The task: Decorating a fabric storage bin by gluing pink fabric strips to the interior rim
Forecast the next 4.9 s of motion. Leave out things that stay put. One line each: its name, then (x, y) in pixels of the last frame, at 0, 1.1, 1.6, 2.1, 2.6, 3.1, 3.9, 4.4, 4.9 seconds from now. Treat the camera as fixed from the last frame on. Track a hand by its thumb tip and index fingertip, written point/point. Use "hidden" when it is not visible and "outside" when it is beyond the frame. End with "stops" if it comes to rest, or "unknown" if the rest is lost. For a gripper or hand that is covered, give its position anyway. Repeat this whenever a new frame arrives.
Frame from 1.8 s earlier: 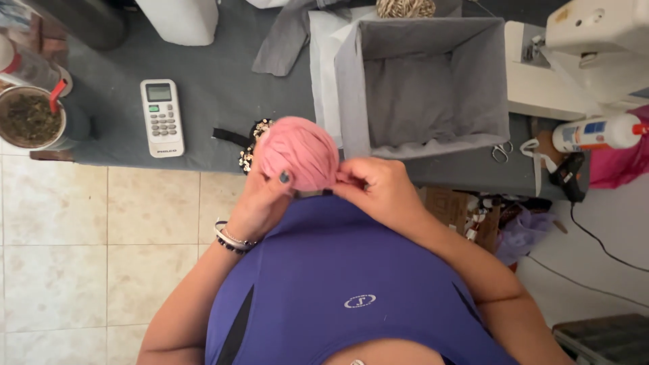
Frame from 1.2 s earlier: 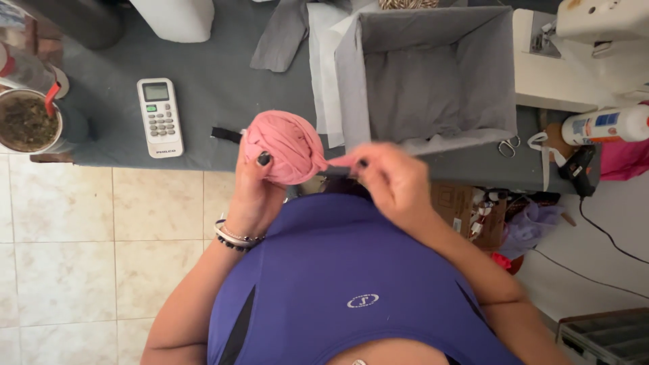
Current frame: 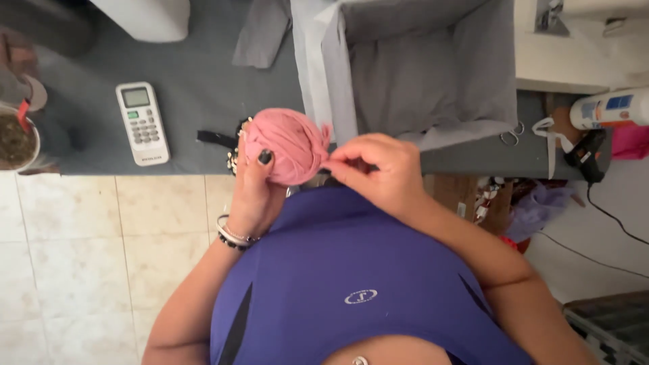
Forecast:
ball of pink fabric yarn: (285, 147) (304, 205) (311, 195) (292, 165) (221, 133) (351, 118) (273, 38) stops
pink fabric strip: (326, 142) (362, 202) (342, 210) (342, 182) (273, 197) (303, 162) (346, 122) (361, 216) (372, 171)
left hand: (269, 152)/(264, 122) (307, 216)/(303, 185) (330, 221)/(310, 162) (316, 189)/(289, 136) (188, 128)/(214, 120) (291, 171)/(282, 127) (327, 101)/(361, 85) (325, 198)/(320, 185) (368, 187)/(376, 184)
right hand: (327, 164)/(332, 159) (446, 203)/(416, 199) (333, 194)/(332, 181) (351, 190)/(351, 188) (406, 234)/(401, 228) (339, 162)/(353, 69) (354, 162)/(343, 165) (422, 222)/(423, 216) (377, 160)/(377, 157)

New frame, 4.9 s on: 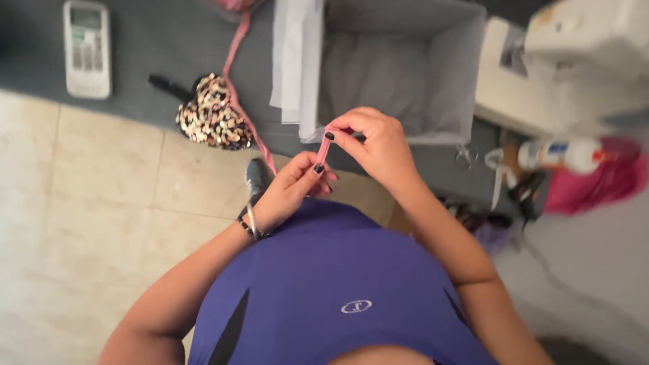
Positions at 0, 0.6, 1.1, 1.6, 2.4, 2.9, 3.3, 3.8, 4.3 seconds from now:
pink fabric strip: (323, 150) (274, 194) (312, 167) (314, 152) (337, 146) (336, 147) (331, 161) (323, 185) (353, 149)
left hand: (318, 169)/(327, 169) (323, 197)/(334, 201) (311, 175)/(318, 176) (313, 159)/(316, 157) (352, 149)/(354, 144) (351, 150)/(353, 146) (340, 173)/(341, 164) (296, 226)/(298, 221) (287, 185)/(290, 180)
right hand: (329, 136)/(329, 133) (326, 200)/(307, 193) (314, 157)/(323, 156) (313, 149)/(320, 144) (312, 151)/(318, 145) (311, 152)/(319, 146) (316, 156)/(322, 154) (360, 139)/(362, 140) (428, 109)/(430, 111)

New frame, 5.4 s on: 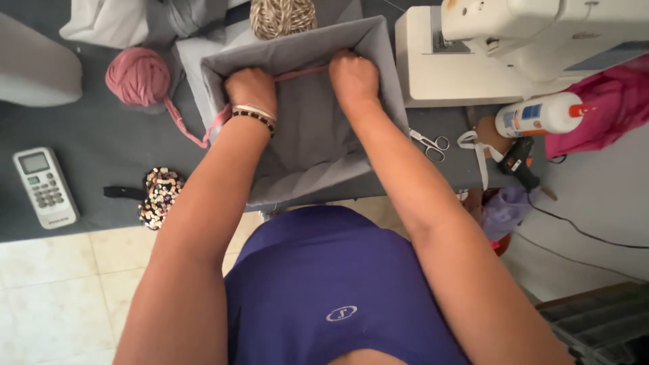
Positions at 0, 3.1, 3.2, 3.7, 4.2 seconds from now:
pink fabric strip: (300, 73) hidden hidden hidden (297, 190)
gray fabric storage bin: (304, 114) (304, 114) (298, 103) (320, 142) (449, 161)
black hot glue gun: (519, 162) (519, 162) (523, 153) (571, 191) (580, 243)
left hand: (254, 79)/(261, 87) (216, 144)/(209, 151) (232, 142)/(225, 147) (246, 169)/(236, 178) (391, 177)/(379, 164)
right hand: (345, 65)/(345, 65) (525, 180)/(544, 148) (523, 179)/(543, 145) (557, 215)/(577, 194) (567, 254)/(574, 226)

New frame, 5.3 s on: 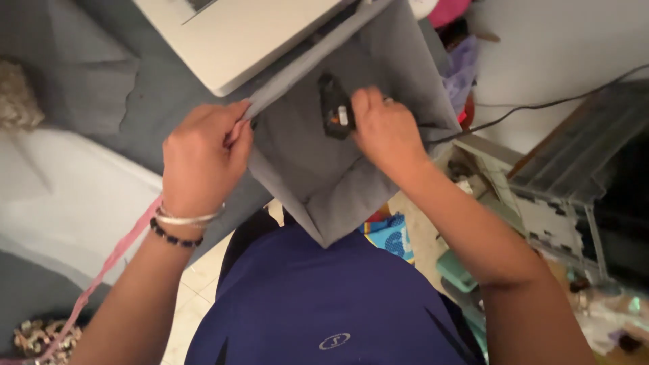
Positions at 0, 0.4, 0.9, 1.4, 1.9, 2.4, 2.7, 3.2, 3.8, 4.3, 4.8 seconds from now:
pink fabric strip: (127, 241) (123, 236) (124, 223) (125, 222) (126, 222) (129, 220) (151, 221) (179, 210) (178, 213) (172, 213) (143, 230)
gray fabric storage bin: (345, 127) (339, 124) (339, 121) (337, 123) (341, 123) (341, 124) (357, 123) (370, 129) (366, 128) (357, 121) (337, 126)
black hot glue gun: (337, 106) (348, 78) (347, 76) (339, 89) (324, 104) (305, 127) (292, 151) (304, 146) (320, 137) (354, 92) (393, 98)
left hand: (239, 125)/(249, 111) (235, 120)/(243, 101) (236, 122)/(242, 102) (237, 121)/(242, 102) (236, 122)/(241, 103) (233, 122)/(241, 105) (249, 127)/(258, 111) (265, 126)/(271, 109) (264, 127)/(270, 110) (261, 129)/(268, 112) (244, 116)/(244, 120)
right hand: (360, 127)/(362, 110) (379, 84)/(374, 79) (382, 77)/(373, 72) (378, 85)/(367, 83) (367, 94)/(353, 100) (346, 112)/(332, 119) (328, 123)/(315, 132) (334, 126)/(328, 128) (348, 119)/(342, 120) (394, 86)/(385, 84) (418, 132)/(411, 88)

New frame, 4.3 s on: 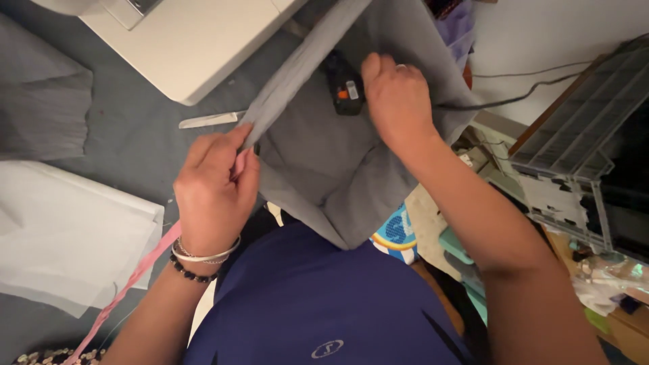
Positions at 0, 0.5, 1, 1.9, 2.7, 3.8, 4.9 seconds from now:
pink fabric strip: (150, 259) (120, 281) (103, 267) (253, 253) (245, 260) (203, 221) (233, 102)
gray fabric storage bin: (350, 120) (328, 127) (228, 193) (242, 181) stops
black hot glue gun: (345, 85) (388, 96) (400, 75) (366, 91) stops
left hand: (242, 148)/(247, 128) (221, 135)/(221, 140) (93, 172)/(80, 145) (211, 254)/(229, 243) (171, 312)/(175, 297) (104, 279)/(103, 270) (186, 140)/(186, 128)
right hand: (389, 76)/(378, 75) (418, 132)/(408, 85) (412, 104)/(411, 68) (268, 267)/(244, 227) (312, 221)/(312, 209) (302, 175)/(294, 178) (289, 87)/(286, 71)

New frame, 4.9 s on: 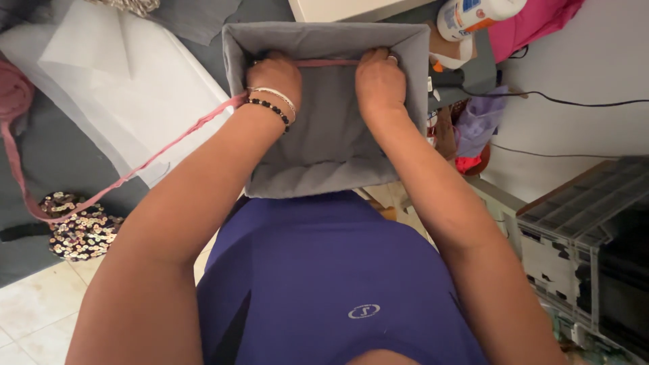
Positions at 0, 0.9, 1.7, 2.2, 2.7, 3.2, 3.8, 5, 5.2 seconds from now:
pink fabric strip: (327, 63) (329, 65) (327, 63) (331, 62) (329, 60) (308, 59) (299, 58) (324, 57) (328, 55)
gray fabric storage bin: (327, 109) (327, 109) (327, 109) (327, 109) (327, 109) (327, 109) (331, 99) (340, 98) (338, 98)
left hand: (279, 76)/(280, 71) (283, 74)/(282, 69) (286, 72)/(288, 69) (284, 76)/(283, 72) (285, 75)/(286, 77) (278, 68)/(280, 72) (269, 69)/(266, 73) (269, 81)/(260, 85) (266, 75)/(257, 85)
right hand: (373, 68)/(376, 56) (377, 71)/(379, 60) (368, 100)/(356, 70) (365, 88)/(365, 57) (356, 91)/(344, 79) (329, 80)/(317, 63) (326, 85)/(314, 60) (293, 81)/(289, 73) (288, 87)/(287, 84)

